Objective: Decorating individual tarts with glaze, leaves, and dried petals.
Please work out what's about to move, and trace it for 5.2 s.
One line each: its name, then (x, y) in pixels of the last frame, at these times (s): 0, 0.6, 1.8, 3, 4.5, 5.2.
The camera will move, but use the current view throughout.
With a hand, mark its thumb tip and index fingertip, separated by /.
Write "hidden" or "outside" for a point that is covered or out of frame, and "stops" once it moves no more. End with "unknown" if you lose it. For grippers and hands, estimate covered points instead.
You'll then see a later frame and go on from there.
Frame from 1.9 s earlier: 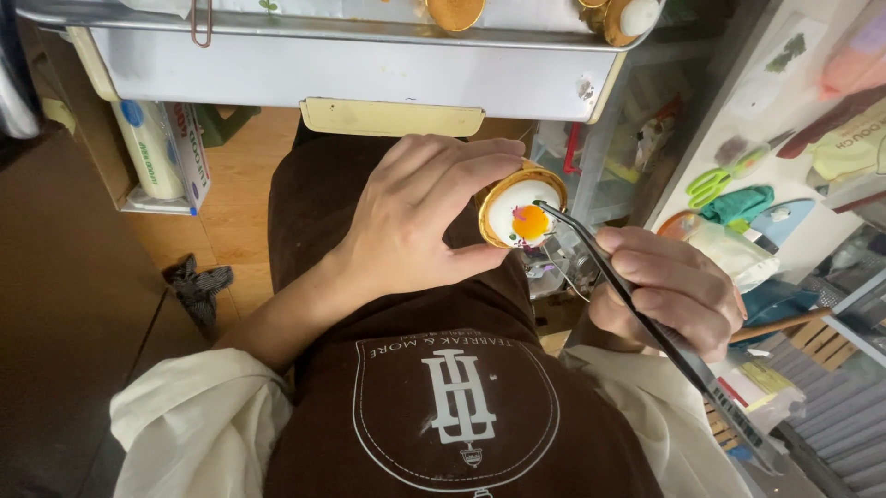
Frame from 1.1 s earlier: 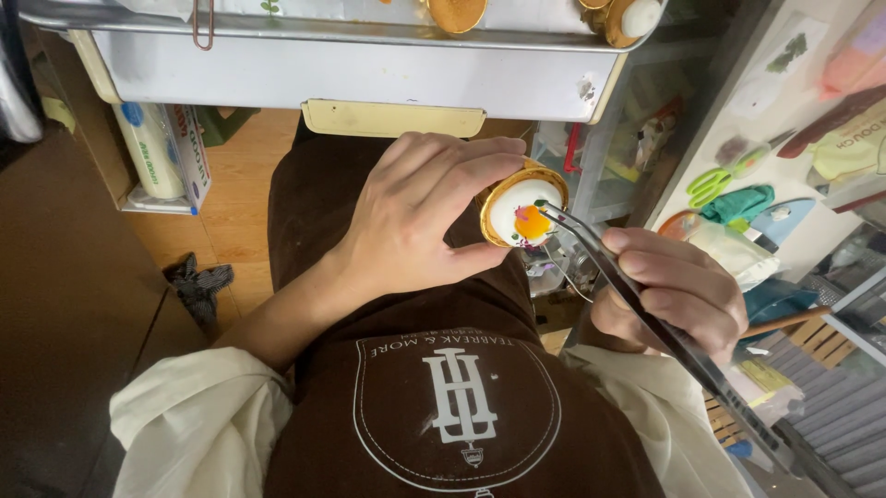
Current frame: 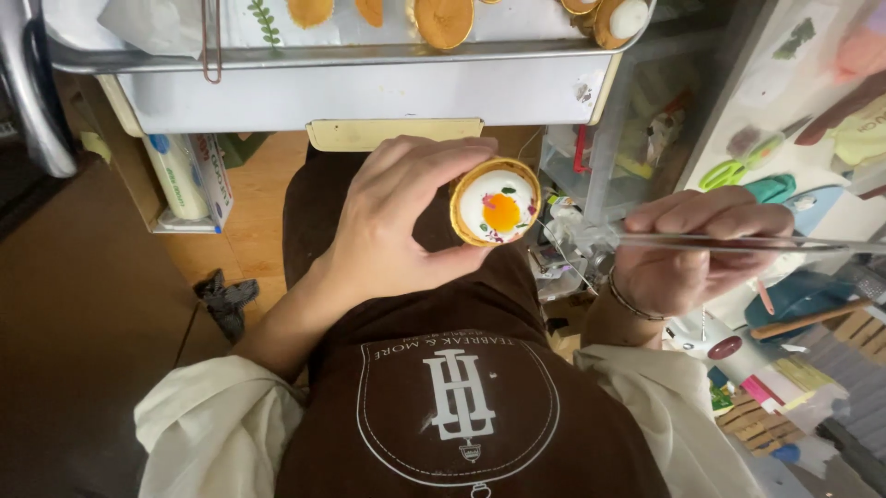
decorated tart with orange glaze and petals: (496, 203) (413, 141) (382, 112) (387, 116) outside outside
metal tweezers: (741, 243) (611, 160) (539, 138) (540, 139) (499, 80) (489, 76)
left hand: (481, 235)/(480, 153) (414, 163)/(398, 104) (396, 135)/(363, 96) (387, 136)/(369, 95) unknown
right hand: (699, 246)/(726, 225) (571, 159)/(590, 150) (512, 145)/(528, 133) (513, 145)/(531, 132) (506, 95)/(507, 78) (508, 96)/(509, 71)

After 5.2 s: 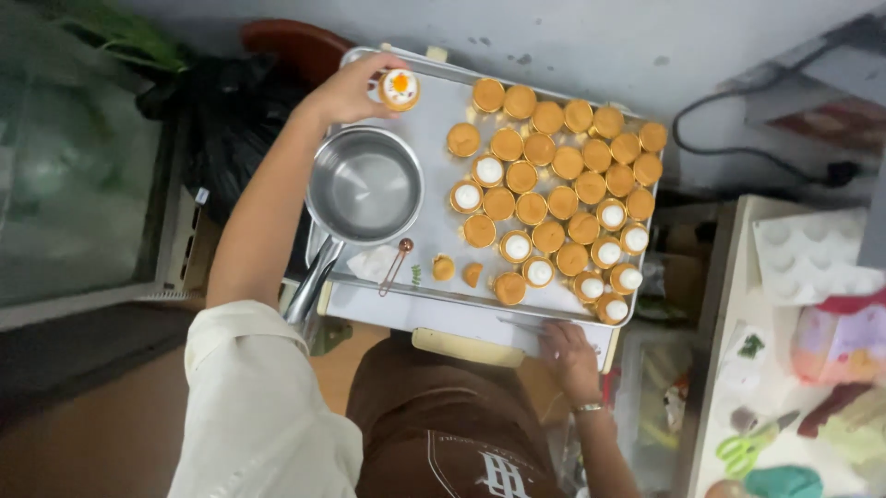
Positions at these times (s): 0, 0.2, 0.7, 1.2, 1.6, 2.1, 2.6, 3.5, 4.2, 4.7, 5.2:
decorated tart with orange glaze and petals: (399, 89) (379, 89) (380, 92) (385, 90) (385, 78) (386, 91) (384, 90) (381, 91) (383, 95) (381, 104) hidden
left hand: (396, 119)/(403, 68) (378, 119)/(385, 75) (365, 116)/(384, 74) (380, 114)/(379, 72) (387, 101)/(384, 61) (386, 117)/(382, 73) (382, 115)/(380, 72) (383, 119)/(381, 64) (382, 118)/(372, 64) (365, 130)/(364, 87) (344, 226)/(338, 186)
right hand: (545, 340)/(547, 325) (544, 344)/(548, 326) (536, 343)/(552, 319) (538, 348)/(557, 326) (537, 347)/(557, 327) (535, 348)/(554, 328) (537, 350)/(552, 329) (535, 348)/(550, 327) (534, 348)/(549, 329) (547, 337)/(559, 323) (513, 316)/(542, 301)

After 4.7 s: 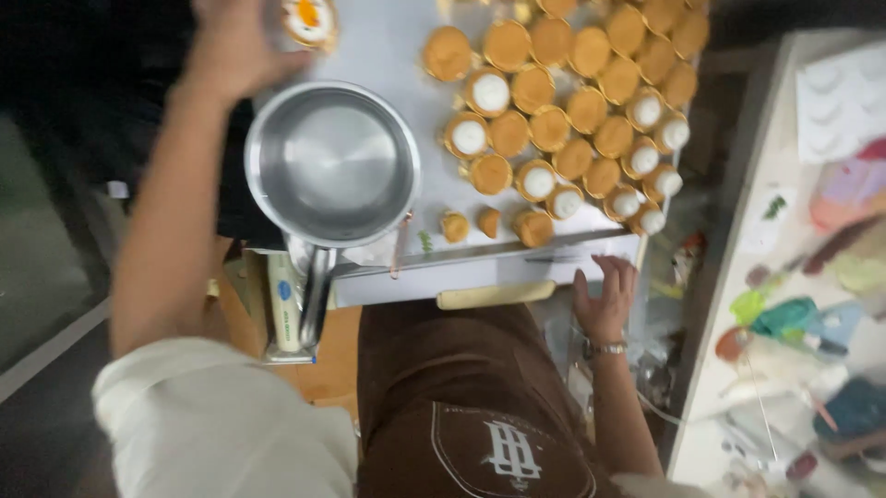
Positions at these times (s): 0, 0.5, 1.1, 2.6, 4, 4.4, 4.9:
plain tart in gold foil cup: (534, 227) (534, 227) (534, 227) (534, 227) (534, 227) (528, 222) (504, 205)
cream-topped tart in gold foil cup: (648, 219) (648, 219) (648, 219) (648, 219) (648, 219) (647, 217) (659, 242)
left hand: (300, 66)/outside (350, 275)/(325, 235) (489, 317)/(493, 304) (538, 242)/(515, 218) (540, 247)/(508, 233) (535, 233)/(512, 209) (510, 217)/(491, 190)
right hand: (583, 271)/(596, 257) (543, 259)/(574, 238) (621, 244)/(662, 240) (681, 215)/(722, 189) (623, 238)/(682, 208) (621, 229)/(682, 206) (633, 248)/(699, 237)

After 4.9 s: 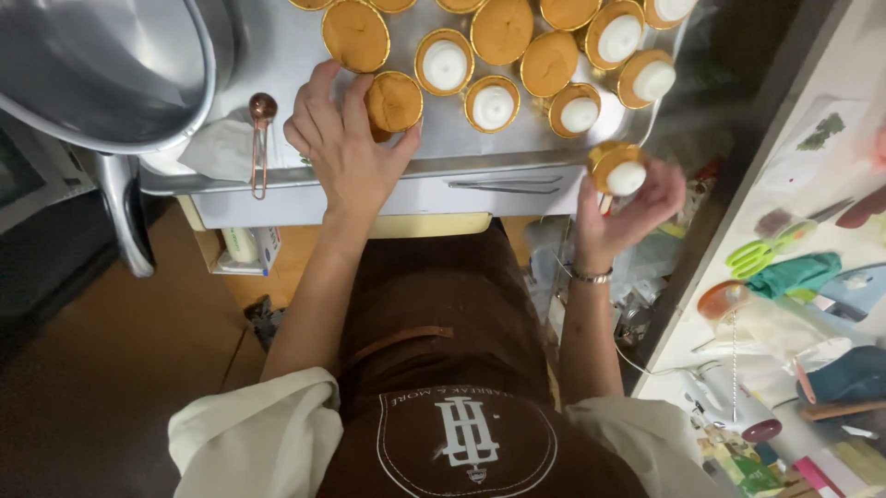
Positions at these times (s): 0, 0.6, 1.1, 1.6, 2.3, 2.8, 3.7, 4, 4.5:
plain tart in gold foil cup: (393, 102) (332, 67) stops
cream-topped tart in gold foil cup: (619, 170) (413, 155) (403, 142) (404, 151) (401, 144) stops
half-round piece of cake: (374, 124) (374, 124) (374, 124) (374, 124) (374, 124) (366, 123) (293, 80) (287, 74) (296, 78)
left hand: (412, 122)/(368, 78) (364, 100)/(300, 41) (368, 208)/(357, 148) (383, 215)/(371, 162) (352, 151)/(322, 109) (360, 139)/(327, 109) (296, 92)/(245, 56) (295, 90)/(237, 53) (306, 98)/(259, 64)
right hand: (585, 177)/(674, 167) (402, 177)/(449, 139) (395, 166)/(435, 120) (400, 176)/(440, 132) (395, 170)/(423, 124) (392, 172)/(416, 122) (388, 167)/(413, 125) (389, 167)/(411, 121) (388, 166)/(410, 118)

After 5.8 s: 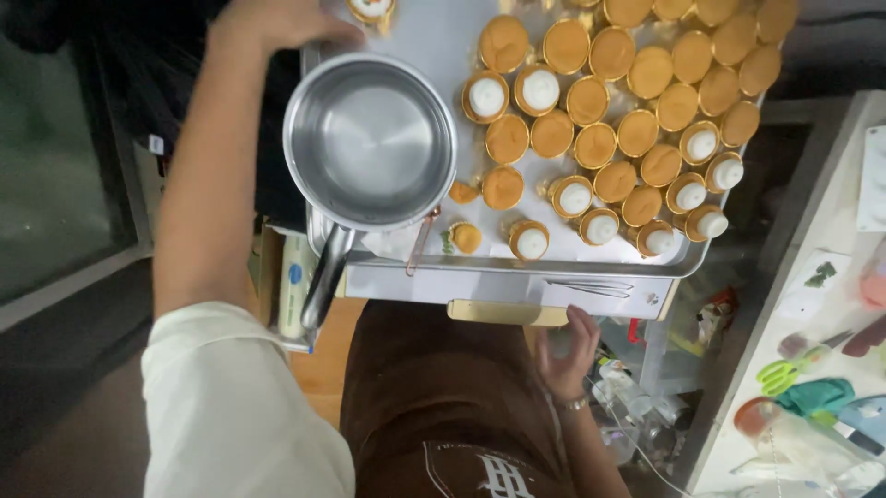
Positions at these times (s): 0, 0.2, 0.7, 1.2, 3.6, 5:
decorated tart with orange glaze and petals: (371, 8) outside outside hidden hidden hidden
left hand: (357, 42)/(338, 21) (376, 34)/outside outside unknown
right hand: (543, 327)/(572, 309) (542, 337)/(567, 318) (540, 342)/(554, 318) (551, 297)/(559, 286) (545, 323)/(550, 315) (507, 315)/(526, 307)

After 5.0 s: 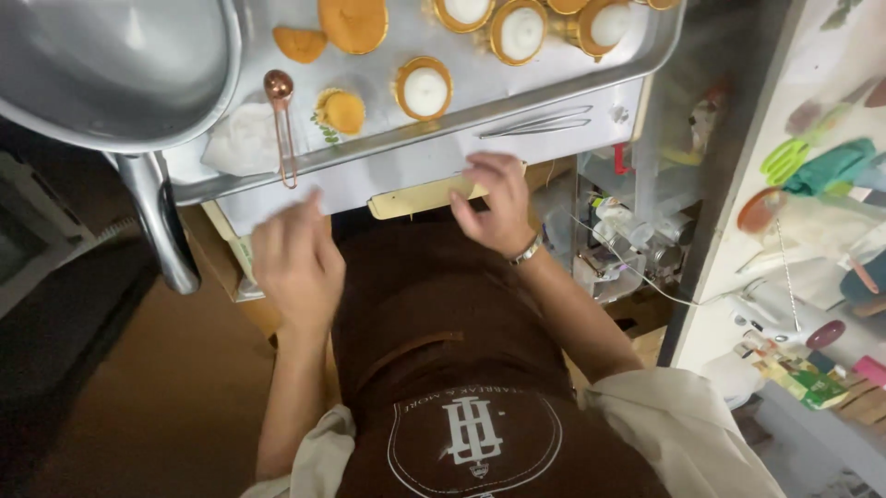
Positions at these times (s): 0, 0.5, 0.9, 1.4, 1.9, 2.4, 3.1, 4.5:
copper measuring spoon: (282, 126) (282, 127) (276, 178) (114, 28) (136, 42) (109, 23) (280, 72) (480, 127)
white paper tissue: (249, 141) (249, 141) (249, 141) hidden hidden hidden (305, 173) (392, 222)
left hand: (325, 213)/(316, 202) (294, 166)/(288, 170) (304, 214)/(279, 203) (275, 180)/(254, 140) (289, 166)/(269, 132) (279, 176)/(262, 149) (302, 198)/(275, 169) (378, 239)/(374, 221)
right hand: (452, 188)/(468, 170) (397, 235)/(399, 228) (306, 207)/(297, 181) (134, 26)/(142, 19) (140, 26)/(143, 19) (139, 33)/(162, 20) (335, 90)/(335, 98) (500, 137)/(502, 149)

